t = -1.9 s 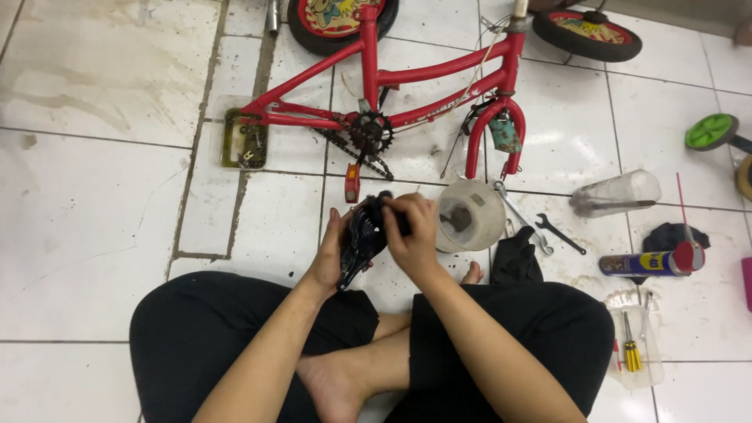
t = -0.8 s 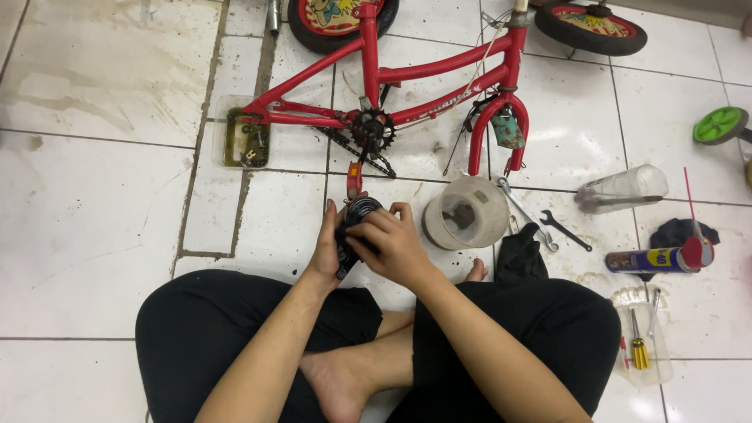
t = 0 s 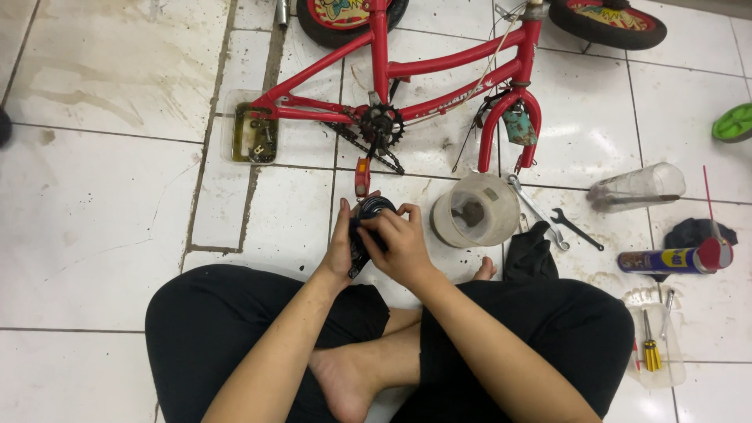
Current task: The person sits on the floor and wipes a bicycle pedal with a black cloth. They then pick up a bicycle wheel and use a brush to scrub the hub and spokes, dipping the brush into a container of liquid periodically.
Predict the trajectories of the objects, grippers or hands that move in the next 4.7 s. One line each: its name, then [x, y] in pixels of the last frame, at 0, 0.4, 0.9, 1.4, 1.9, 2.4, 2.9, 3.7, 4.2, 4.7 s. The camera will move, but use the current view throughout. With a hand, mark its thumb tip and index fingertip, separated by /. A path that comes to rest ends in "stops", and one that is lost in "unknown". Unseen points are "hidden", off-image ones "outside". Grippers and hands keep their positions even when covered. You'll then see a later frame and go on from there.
round black metal band brake cover: [368, 228] [366, 231] [367, 232] [367, 232] [364, 231] [360, 229] [366, 229] [354, 236] [363, 230] [351, 211]
dark navy-black wiping cloth: [371, 240] [377, 233] [391, 208] [396, 205] [393, 212] [383, 226] [402, 207] [376, 221] [394, 207] [337, 251]
left hand: [338, 199]/[380, 198] [343, 200]/[382, 197] [344, 202]/[382, 201] [340, 200]/[376, 197] [333, 198]/[372, 195] [322, 198]/[366, 189] [327, 195]/[372, 184] [323, 201]/[365, 196] [327, 202]/[373, 196] [308, 189]/[344, 169]
right hand: [359, 228]/[362, 225] [358, 224]/[363, 223] [383, 197]/[388, 198] [388, 194]/[392, 196] [384, 201]/[388, 202] [370, 215]/[377, 217] [398, 199]/[421, 186] [368, 212]/[368, 188] [388, 195]/[389, 179] [322, 273]/[324, 246]

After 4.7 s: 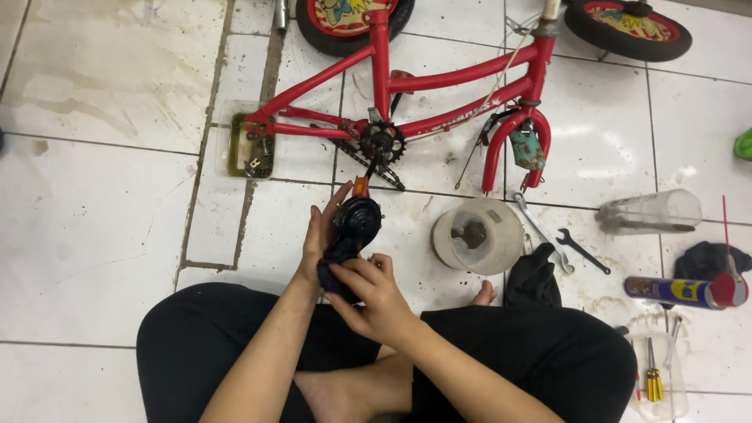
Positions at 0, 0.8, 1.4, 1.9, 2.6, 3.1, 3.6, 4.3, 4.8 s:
round black metal band brake cover: [356, 228] [336, 212] [356, 194] [340, 222] [342, 220] [319, 212] [318, 212] [306, 211] [359, 259]
dark navy-black wiping cloth: [340, 273] [373, 259] [392, 232] [399, 245] [355, 242] [349, 243] [357, 255] [347, 254] [361, 224]
left hand: [312, 206]/[350, 183] [302, 209]/[323, 172] [353, 209]/[332, 180] [304, 198]/[356, 185] [306, 203]/[343, 180] [274, 202]/[311, 170] [271, 204]/[312, 169] [254, 207]/[297, 170] [333, 216]/[373, 214]
right hand: [323, 295]/[326, 268] [396, 231]/[386, 230] [378, 243]/[398, 219] [404, 236]/[410, 215] [360, 261]/[348, 240] [356, 265]/[341, 249] [361, 259]/[350, 237] [353, 277]/[339, 261] [374, 246]/[362, 231]

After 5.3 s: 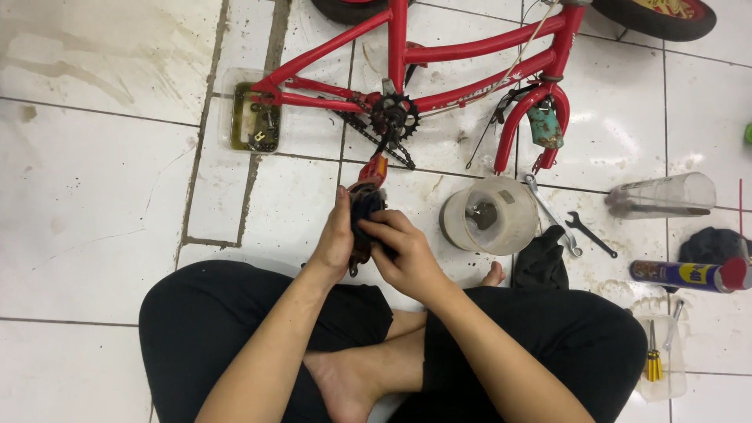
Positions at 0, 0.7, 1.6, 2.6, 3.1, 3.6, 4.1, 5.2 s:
round black metal band brake cover: [364, 214] [367, 226] [378, 208] [377, 219] [364, 216] [364, 216] [368, 219] [361, 230]
dark navy-black wiping cloth: [370, 221] [381, 228] [395, 194] [393, 195] [425, 210] [423, 203] [403, 192] [390, 202]
left hand: [336, 187]/[375, 182] [349, 178]/[392, 184] [381, 204]/[381, 166] [375, 204]/[372, 161] [324, 180]/[364, 186] [363, 185]/[366, 195] [388, 240]/[371, 168] [344, 176]/[375, 176]
right hand: [374, 243]/[359, 225] [386, 225]/[374, 206] [407, 208]/[397, 187] [419, 207]/[394, 197] [446, 202]/[444, 177] [427, 202]/[441, 172] [407, 224]/[421, 163] [391, 257]/[386, 209]

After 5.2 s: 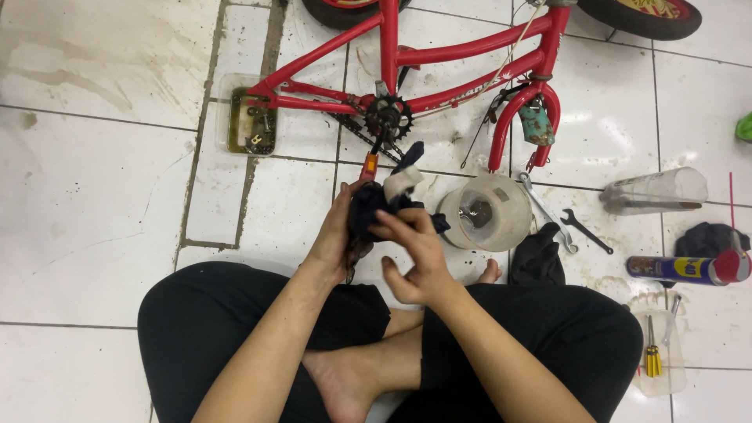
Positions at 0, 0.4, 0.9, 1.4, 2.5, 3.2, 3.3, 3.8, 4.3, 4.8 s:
round black metal band brake cover: [356, 233] [355, 236] [360, 210] [383, 221] [371, 219] [370, 216] [372, 226] [377, 210] [344, 187] [363, 191]
dark navy-black wiping cloth: [383, 204] [376, 203] [393, 233] [402, 225] [380, 204] [379, 210] [371, 200] [388, 224] [409, 240] [380, 214]
left hand: [338, 180]/[368, 180] [348, 184]/[366, 178] [378, 212]/[364, 187] [392, 233]/[388, 204] [384, 220]/[380, 208] [387, 223]/[381, 215] [374, 206]/[379, 207] [397, 237]/[388, 215] [304, 180]/[367, 170] [337, 185]/[377, 187]
right hand: [386, 258]/[379, 211] [384, 251]/[372, 206] [418, 218]/[420, 173] [396, 208]/[395, 181] [386, 231]/[381, 183] [391, 238]/[382, 189] [381, 261]/[369, 205] [396, 221]/[387, 185] [430, 219]/[421, 213] [379, 242]/[373, 206]

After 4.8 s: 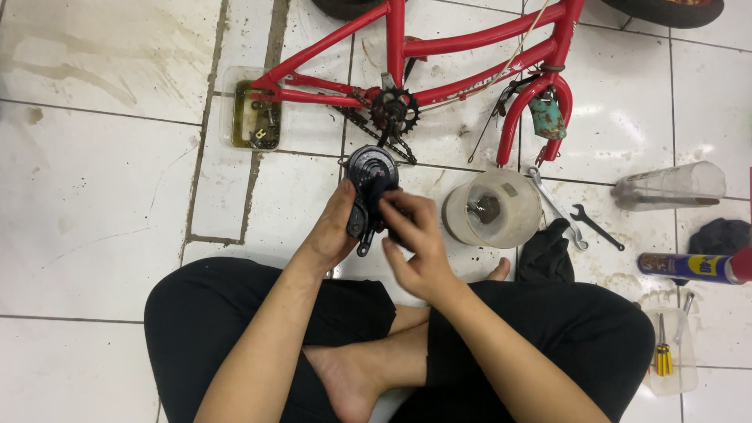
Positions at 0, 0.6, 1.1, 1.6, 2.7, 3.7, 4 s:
round black metal band brake cover: [368, 186] [363, 185] [366, 187] [378, 193] [378, 200] [367, 188] [364, 186]
dark navy-black wiping cloth: [385, 209] [387, 193] [384, 207] [410, 219] [392, 210] [385, 225] [375, 233]
left hand: [342, 180]/[382, 182] [341, 178]/[374, 175] [345, 185]/[373, 174] [352, 180]/[381, 184] [360, 185]/[384, 200] [347, 178]/[375, 177] [346, 169]/[372, 169]
right hand: [384, 237]/[378, 201] [386, 218]/[380, 187] [372, 236]/[375, 198] [423, 190]/[422, 168] [378, 241]/[371, 197] [355, 269]/[353, 220] [350, 287]/[343, 245]

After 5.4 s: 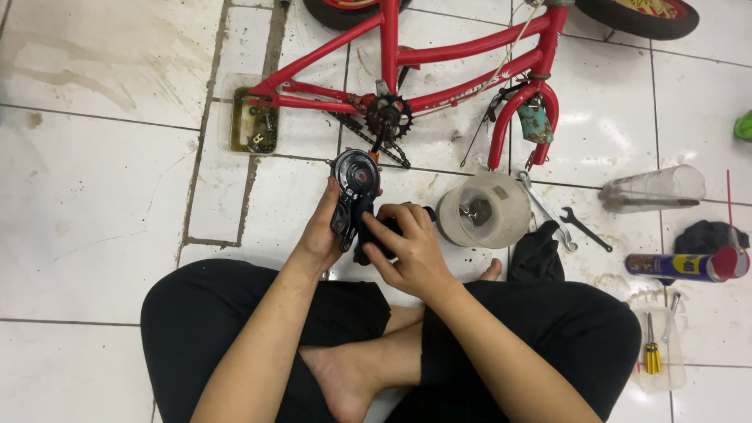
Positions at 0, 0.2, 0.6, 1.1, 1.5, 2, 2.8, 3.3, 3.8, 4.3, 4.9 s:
round black metal band brake cover: [354, 188] [352, 191] [367, 211] [369, 209] [370, 197] [369, 209] [327, 166] [358, 183] [356, 185] [397, 172] outside
dark navy-black wiping cloth: [378, 233] [377, 238] [384, 214] [386, 198] [402, 194] [390, 197] [400, 246] [405, 256] stops
left hand: [330, 176]/[367, 173] [330, 179]/[360, 175] [361, 187]/[388, 180] [360, 189]/[385, 182] [350, 184]/[379, 178] [356, 189]/[378, 172] [288, 160]/[349, 157] [379, 209]/[310, 144] [367, 201]/[335, 152] [375, 199]/[342, 150] [338, 169]/[317, 151]
right hand: [364, 244]/[360, 215] [351, 272]/[351, 239] [370, 241]/[379, 183] [372, 234]/[381, 178] [375, 222]/[394, 169] [361, 251]/[369, 186] [406, 207]/[398, 224] [400, 206]/[384, 206] [407, 210]/[379, 222] [446, 194]/[431, 188] outside/[480, 3]

